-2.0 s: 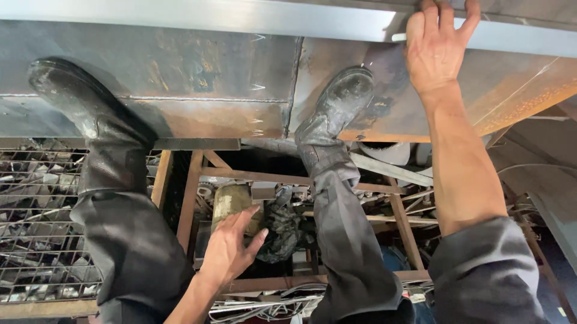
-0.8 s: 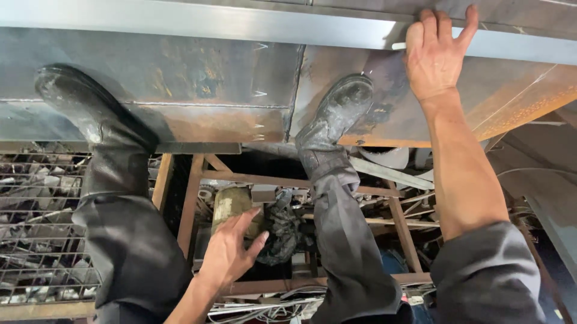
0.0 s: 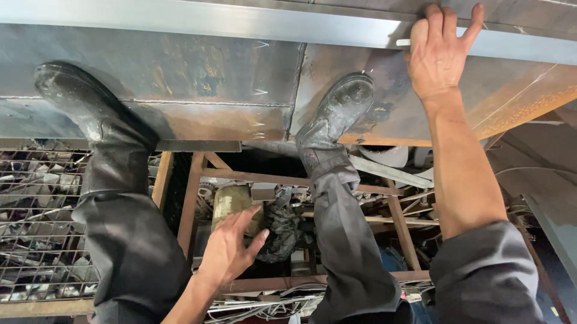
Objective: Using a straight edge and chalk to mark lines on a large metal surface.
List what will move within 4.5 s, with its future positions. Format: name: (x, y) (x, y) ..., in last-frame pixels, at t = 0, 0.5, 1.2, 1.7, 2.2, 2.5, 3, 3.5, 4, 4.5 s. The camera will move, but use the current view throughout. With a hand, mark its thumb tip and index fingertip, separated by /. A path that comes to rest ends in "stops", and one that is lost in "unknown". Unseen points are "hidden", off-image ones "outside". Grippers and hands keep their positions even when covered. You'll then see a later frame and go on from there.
white chalk stick: (404, 42) (402, 41) (401, 44) (402, 43) (401, 41) (404, 45) (378, 80) (398, 42) (393, 46) (392, 48)
long metal straight edge: (288, 25) (281, 22) (284, 24) (278, 24) (271, 23) (268, 24) (171, 45) (215, 14) (266, 24) (270, 27)
left hand: (265, 233)/(256, 206) (265, 234)/(256, 206) (264, 235)/(255, 205) (264, 235)/(255, 205) (262, 236)/(253, 205) (258, 239)/(250, 208) (243, 251)/(233, 213) (245, 246)/(235, 209) (249, 242)/(241, 206) (252, 240)/(243, 206)
right hand: (418, 57)/(424, 43) (423, 49)/(424, 41) (421, 53)/(422, 44) (420, 55)/(423, 43) (417, 57)/(422, 42) (414, 62)/(422, 46) (394, 75)/(398, 79) (416, 44)/(423, 39) (406, 54)/(412, 41) (404, 60)/(411, 45)

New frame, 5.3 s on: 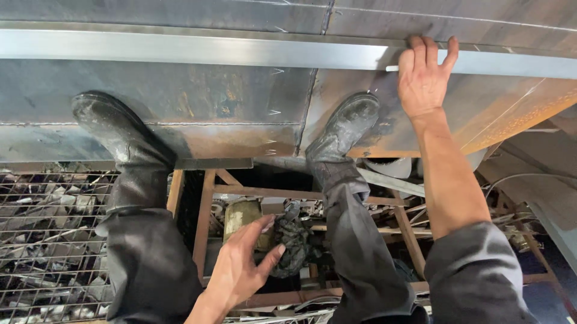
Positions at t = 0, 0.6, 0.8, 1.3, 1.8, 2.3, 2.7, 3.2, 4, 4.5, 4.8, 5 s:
white chalk stick: (393, 68) (392, 64) (391, 64) (381, 94) (207, 254) outside outside hidden hidden hidden outside outside
long metal straight edge: (288, 54) (290, 51) (291, 52) outside stops
left hand: (280, 248)/(270, 216) (281, 249)/(271, 217) (281, 249)/(271, 217) (268, 255)/(258, 221) outside/(105, 313) outside outside outside outside unknown
right hand: (405, 71)/(409, 66) (411, 66)/(410, 63) (411, 63)/(410, 63) (374, 104)/(396, 85) (203, 268)/(214, 254) outside outside unknown

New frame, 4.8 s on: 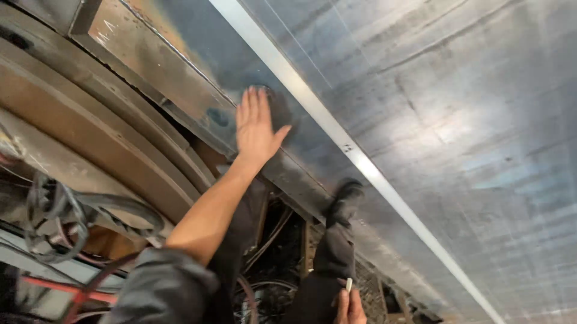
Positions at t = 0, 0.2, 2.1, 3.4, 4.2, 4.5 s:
white chalk stick: (349, 285) (340, 265) hidden (356, 171) (366, 161) (348, 127)
long metal straight edge: (365, 167) (365, 167) (226, 14) (356, 156) (363, 158) (371, 168)
left hand: (287, 129)/(260, 92) (292, 93)/(249, 55) (284, 63)/(258, 39) (271, 68)/(238, 43) (357, 150)/(337, 123) (349, 139)/(335, 122)
right hand: (347, 290)/(344, 284) (335, 271)/(332, 265) outside (365, 182)/(366, 175) (371, 172)/(371, 168) (351, 142)/(356, 131)

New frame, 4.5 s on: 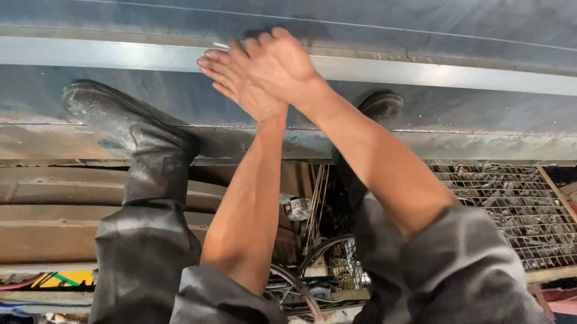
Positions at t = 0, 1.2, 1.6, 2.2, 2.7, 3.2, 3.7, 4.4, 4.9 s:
white chalk stick: (222, 46) (457, 95) (444, 112) (463, 102) (443, 57) outside (572, 122) outside outside
long metal straight edge: (334, 69) (429, 70) (413, 82) (474, 73) (473, 77) (496, 78) (548, 96) outside outside
left hand: (267, 52)/(206, 52) (255, 70)/(184, 55) (259, 76)/(188, 60) (456, 73)/(404, 64) (402, 75)/(385, 63) (397, 75)/(359, 60) (381, 79)/(346, 63) outside/(557, 76) (559, 83)/(544, 72)
right hand: (253, 64)/(242, 39) (476, 109)/(478, 101) (465, 118)/(463, 106) (485, 103)/(484, 94) (456, 72)/(458, 62) outside outside outside outside

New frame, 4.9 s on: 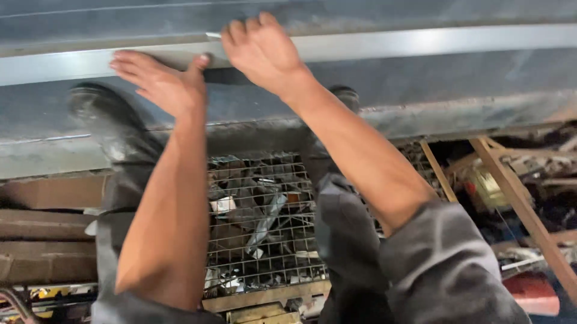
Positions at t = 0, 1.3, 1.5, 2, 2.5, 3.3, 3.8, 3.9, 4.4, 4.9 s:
white chalk stick: (215, 35) (401, 80) (398, 81) (438, 44) (529, 19) (552, 59) (546, 61) (561, 59) outside outside
long metal straight edge: (307, 49) (402, 49) (416, 48) (464, 39) (467, 41) (517, 41) outside outside outside (516, 40)
left hand: (205, 61)/(116, 55) (187, 70)/(131, 85) (247, 64)/(197, 70) (387, 45)/(325, 43) (352, 50)/(298, 46) (347, 62)/(295, 56) (538, 34)/(495, 24) (534, 37)/(500, 29) (492, 44)/(461, 35) (434, 57)/(394, 60)
right hand: (250, 51)/(243, 36) (424, 90)/(422, 77) (419, 88)/(419, 75) (459, 58)/(461, 48) (551, 35)/(550, 29) (570, 73)/(569, 62) (566, 70)/(564, 56) outside/(576, 55) outside outside

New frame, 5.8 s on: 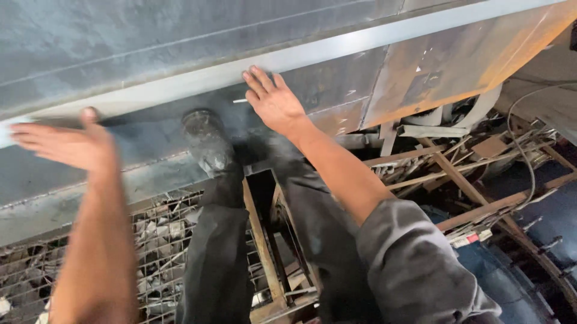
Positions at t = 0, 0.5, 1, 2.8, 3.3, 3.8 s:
white chalk stick: (241, 101) (221, 73) (162, 74) outside outside (425, 72)
long metal straight edge: (261, 66) (226, 74) (252, 70) (372, 53) (329, 40) (283, 25)
left hand: (90, 111)/(17, 128) (216, 79)/(144, 89) (192, 80)/(150, 88) (272, 68)/(258, 70) unknown
right hand: (264, 102)/(259, 92) (249, 71)/(242, 64) (184, 90)/(179, 74) outside outside (406, 92)/(423, 86)

